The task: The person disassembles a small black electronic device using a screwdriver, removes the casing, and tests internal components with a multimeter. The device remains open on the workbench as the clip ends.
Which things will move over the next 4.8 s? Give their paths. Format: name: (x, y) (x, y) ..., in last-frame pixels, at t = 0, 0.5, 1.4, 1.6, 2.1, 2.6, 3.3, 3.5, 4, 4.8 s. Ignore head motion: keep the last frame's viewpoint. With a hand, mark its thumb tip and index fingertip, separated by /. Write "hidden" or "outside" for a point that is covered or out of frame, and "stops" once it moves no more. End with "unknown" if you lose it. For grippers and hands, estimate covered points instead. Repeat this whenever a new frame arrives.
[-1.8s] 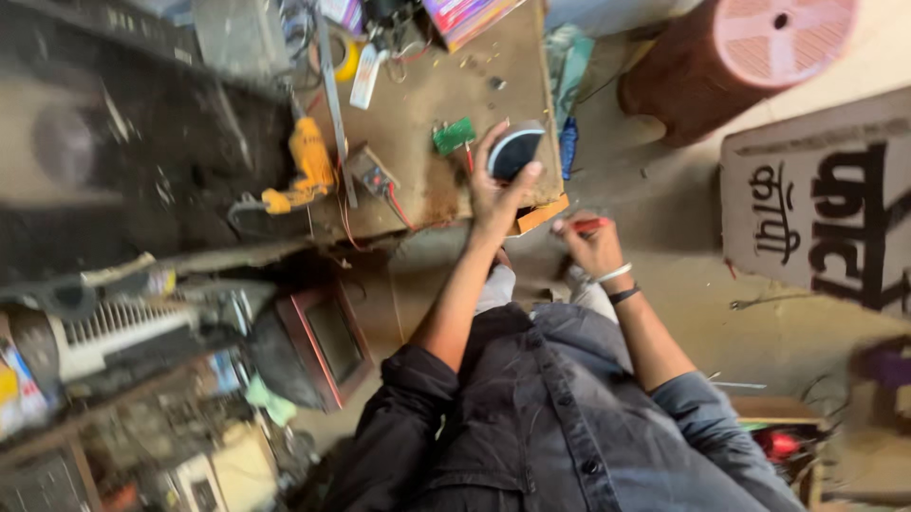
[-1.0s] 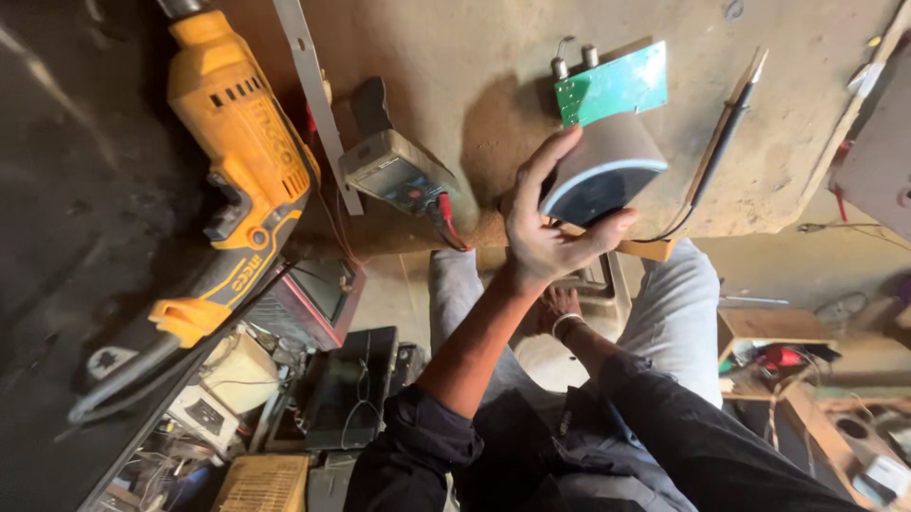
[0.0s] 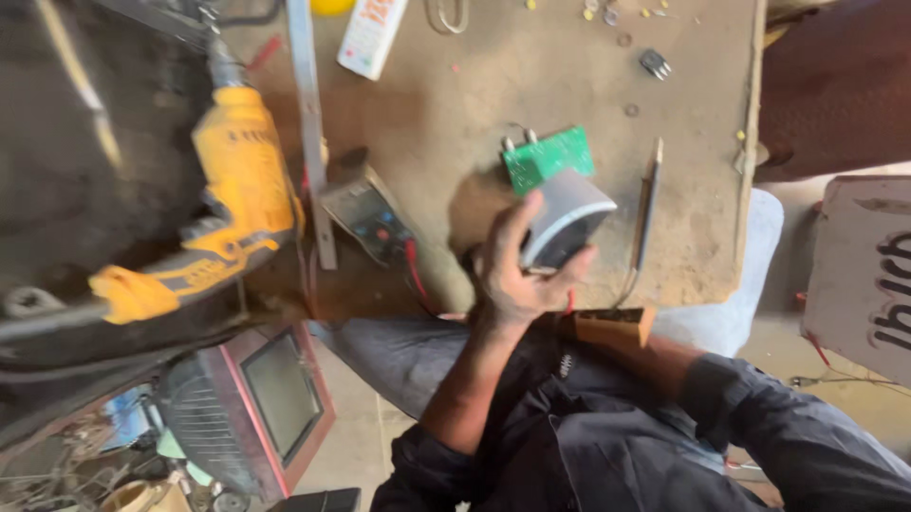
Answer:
small black and grey corded device: (567, 220) (512, 139) (404, 208) (414, 211) (666, 168) (600, 142) (559, 146) (559, 146) (618, 121) (611, 120)
red-handled screwdriver: hidden (523, 350) hidden hidden (761, 163) (751, 173) (727, 141) (736, 143) (719, 147) (652, 137)
green circuit board: (547, 158) (547, 158) (492, 63) (454, 54) (461, 72) stops
black multimeter probe: (649, 206) (649, 206) (527, 116) (488, 103) (512, 125) stops
red multimeter probe: (571, 299) (571, 299) (495, 121) (477, 143) (445, 182) stops
left hand: (592, 246)/(532, 189) (544, 160)/(473, 108) (395, 261)/(403, 175) (415, 283)/(375, 172) (646, 179)/(656, 160) (562, 148)/(553, 134) (553, 194)/(495, 134) (570, 178)/(481, 107) (608, 177)/(537, 85) (629, 169)/(570, 124)
right hand: (520, 300)/(517, 262) (498, 361)/(500, 349) (476, 225)/(472, 202) (484, 226)/(476, 199) (697, 171)/(734, 161) (771, 143)/(705, 124) (722, 146)/(796, 87) (735, 156)/(833, 100) (706, 160)/(825, 99) (635, 135)/(681, 104)

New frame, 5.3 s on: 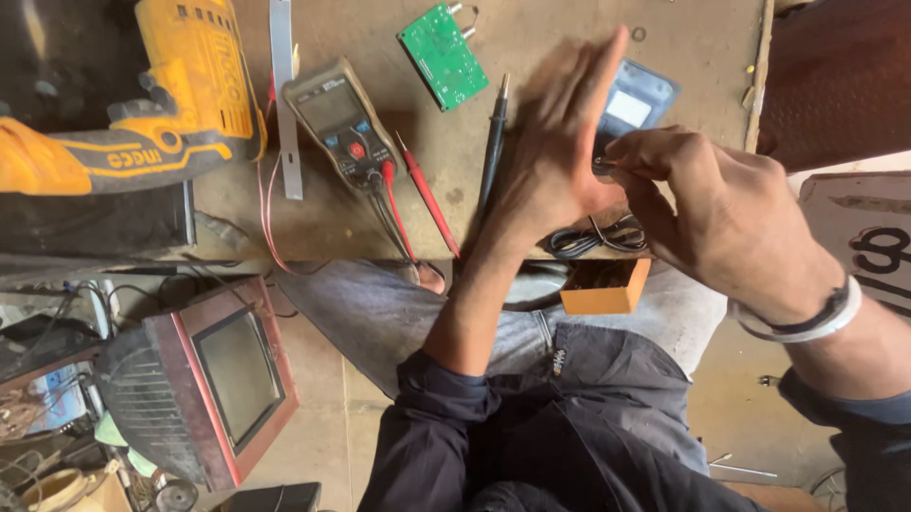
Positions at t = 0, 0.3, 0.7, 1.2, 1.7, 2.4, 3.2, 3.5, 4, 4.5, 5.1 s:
small black and grey corded device: (632, 111) (615, 98) (604, 93) (636, 102) (635, 119) (626, 125) (570, 137) (561, 135) stops
red-handled screwdriver: (621, 156) (615, 147) (669, 139) (697, 183) (668, 205) (657, 211) (612, 223) (600, 232) (597, 229) (601, 229) (605, 218)
left hand: (638, 177)/(616, 31) (639, 149)/(599, 10) (637, 146)/(577, 33) (644, 158)/(623, 37) (640, 171)/(628, 57) (639, 162)/(611, 68) (548, 135)/(554, 99) (545, 121)/(546, 107) (564, 129)/(559, 99) (588, 139)/(566, 110) (584, 129)/(565, 104)
right hand: (622, 175)/(653, 152) (620, 162)/(648, 141) (675, 153)/(696, 135) (710, 169)/(707, 186) (694, 199)/(659, 228) (652, 220)/(672, 223) (627, 227)/(594, 249) (619, 231)/(588, 263) (614, 225)/(582, 257) (621, 222)/(590, 254) (603, 231)/(607, 243)

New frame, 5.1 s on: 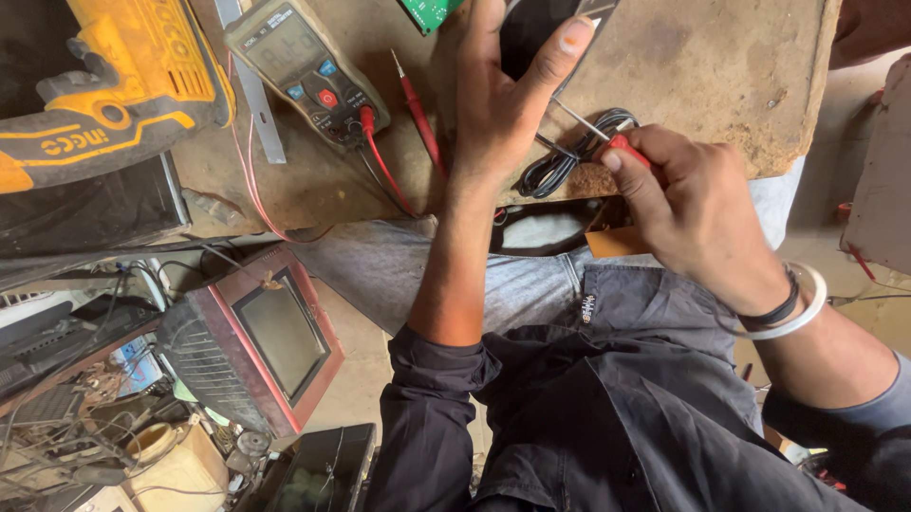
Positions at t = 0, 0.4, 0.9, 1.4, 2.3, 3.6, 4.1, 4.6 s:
small black and grey corded device: (549, 37) (545, 33) (540, 29) (535, 21) (528, 26) (528, 13) stops
red-handled screwdriver: (615, 142) (628, 127) (620, 125) (613, 120) (621, 111) (638, 83) (640, 83) (629, 89)
left hand: (577, 31)/(553, 4) (564, 23)/outside (561, 28)/outside (562, 26)/outside (542, 26)/outside outside stops
right hand: (612, 158)/(620, 173) (614, 134)/(631, 121) (645, 101)/(629, 164) (612, 137)/(627, 167) (604, 120)/(641, 119) (627, 89)/(655, 71) (632, 101)/(661, 78) (622, 99)/(653, 68)

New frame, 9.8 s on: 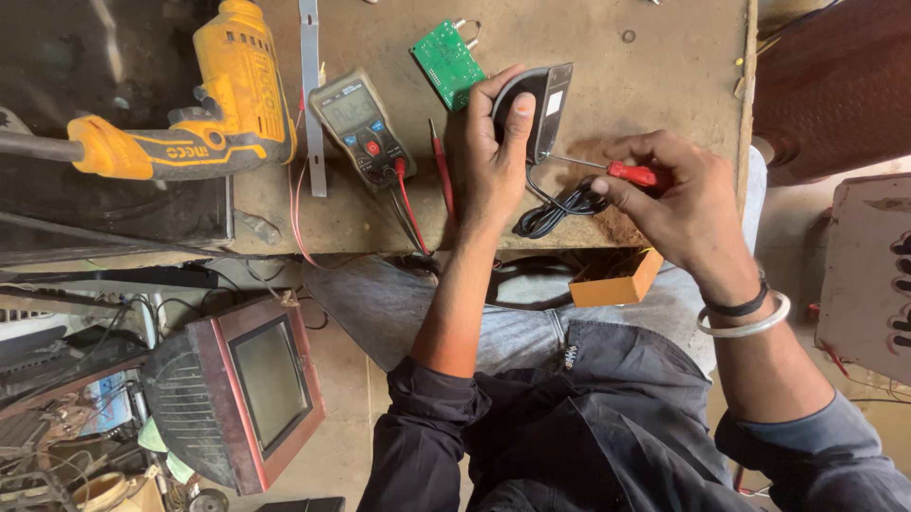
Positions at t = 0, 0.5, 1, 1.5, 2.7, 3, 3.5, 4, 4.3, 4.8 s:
small black and grey corded device: (534, 111) (533, 115) (531, 113) (533, 110) (549, 111) (538, 120) (545, 134) stops
red-handled screwdriver: (613, 169) (613, 157) (589, 153) (592, 152) (678, 131) (709, 119) (677, 151) (658, 145) stops
left hand: (528, 98)/(520, 78) (542, 103)/(517, 67) (542, 111)/(516, 70) (543, 110)/(518, 75) (516, 89)/(537, 74) (484, 92)/(526, 77) (530, 125)/(547, 88) (552, 121)/(560, 93) (554, 121)/(561, 92) (571, 130)/(564, 95)
right hand: (597, 183)/(618, 152) (584, 153)/(590, 152) (560, 164)/(572, 152) (562, 153)/(572, 150) (646, 136)/(663, 119) (698, 126)/(726, 105) (688, 133)/(698, 130) (649, 138)/(656, 139) (647, 137)/(653, 142) (646, 144)/(669, 145)

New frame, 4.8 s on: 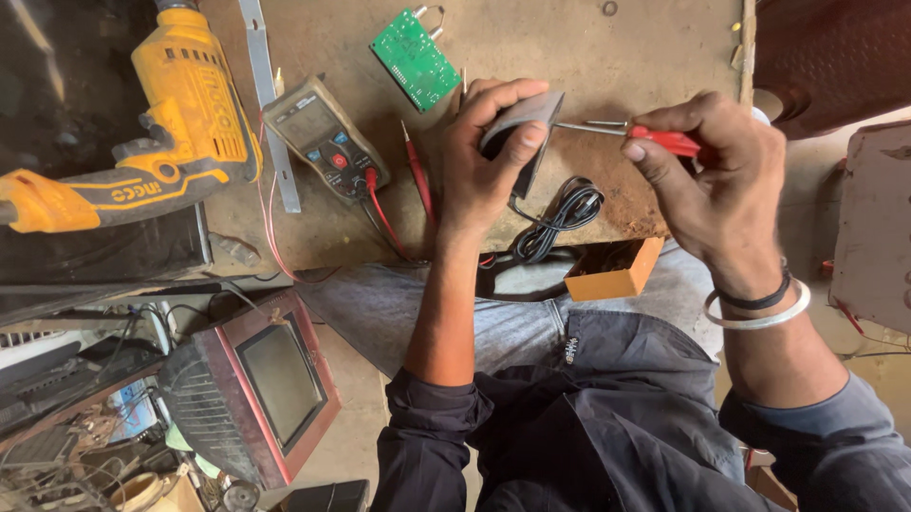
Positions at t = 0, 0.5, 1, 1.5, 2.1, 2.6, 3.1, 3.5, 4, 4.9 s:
small black and grey corded device: (524, 137) (535, 137) (546, 148) (545, 150) (533, 144) stops
red-handled screwdriver: (636, 132) (636, 160) (629, 163) (607, 157) (627, 158) (634, 148) (635, 137) (635, 149) (635, 143) (635, 140)
left hand: (543, 130)/(536, 88) (581, 165)/(558, 97) (568, 163)/(588, 109) (567, 163)/(588, 112) (560, 151)/(567, 98) (560, 149)/(567, 96) stops
right hand: (626, 138)/(652, 137) (656, 151)/(625, 169) (643, 161)/(632, 192) (638, 182)/(617, 156) (644, 152)/(642, 162) (617, 155)/(648, 132) (633, 143)/(665, 132) (630, 151)/(655, 137) (644, 139)/(654, 134) (634, 143)/(646, 129)

